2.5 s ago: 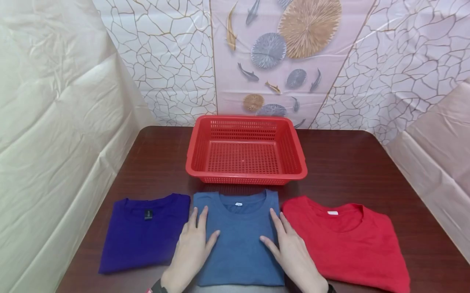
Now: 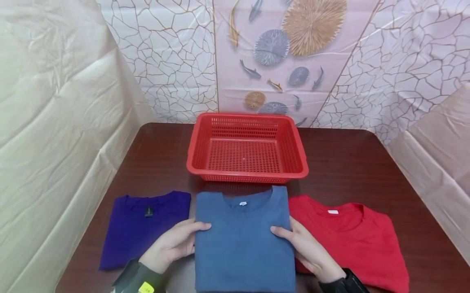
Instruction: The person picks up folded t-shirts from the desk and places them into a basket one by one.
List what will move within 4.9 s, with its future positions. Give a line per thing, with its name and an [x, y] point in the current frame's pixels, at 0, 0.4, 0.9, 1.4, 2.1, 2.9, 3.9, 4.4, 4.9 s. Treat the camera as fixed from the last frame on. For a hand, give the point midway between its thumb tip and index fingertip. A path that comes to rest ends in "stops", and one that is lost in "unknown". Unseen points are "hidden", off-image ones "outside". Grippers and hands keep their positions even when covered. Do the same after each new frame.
blue folded t-shirt: [245, 243] [251, 219] [255, 147] [251, 146] [247, 155] stops
left hand: [217, 222] [219, 193] [230, 129] [230, 131] [223, 138] [232, 166] [159, 196] [111, 221] [123, 216]
right hand: [275, 217] [287, 194] [290, 129] [283, 134] [277, 145] [267, 168] [204, 210] [197, 211] [191, 219]

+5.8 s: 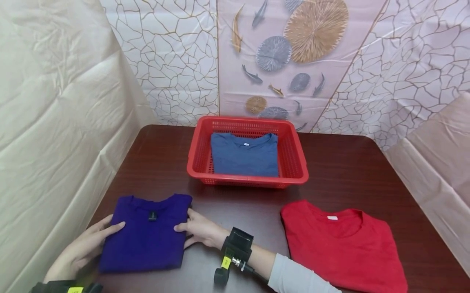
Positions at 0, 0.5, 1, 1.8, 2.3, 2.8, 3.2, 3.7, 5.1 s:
purple folded t-shirt: [146, 234] [152, 211] [204, 156] [249, 140] [250, 151] [249, 154] stops
right hand: [184, 217] [188, 194] [239, 146] [280, 131] [278, 143] [272, 149] [269, 167] [275, 164] [354, 215]

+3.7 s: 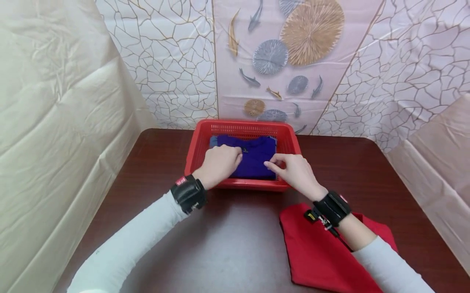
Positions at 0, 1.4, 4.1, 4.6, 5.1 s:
red folded t-shirt: [334, 251] [334, 251] [334, 251] [345, 244] [320, 204]
left hand: [245, 158] [285, 216] [303, 224] [310, 209] [283, 176]
right hand: [272, 167] [352, 219] unknown

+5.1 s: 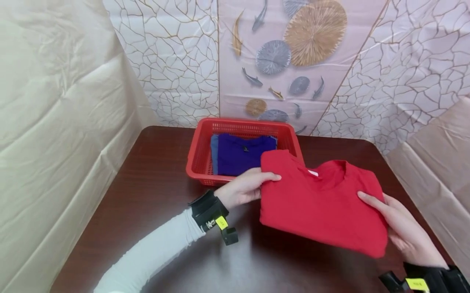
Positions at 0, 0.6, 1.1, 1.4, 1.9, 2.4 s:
red folded t-shirt: [322, 202] [270, 162] [252, 152] [249, 157] stops
left hand: [285, 175] [241, 143] [226, 137] [226, 142] [224, 143] unknown
right hand: [362, 191] [308, 150] [287, 142] [287, 145] [283, 147] unknown

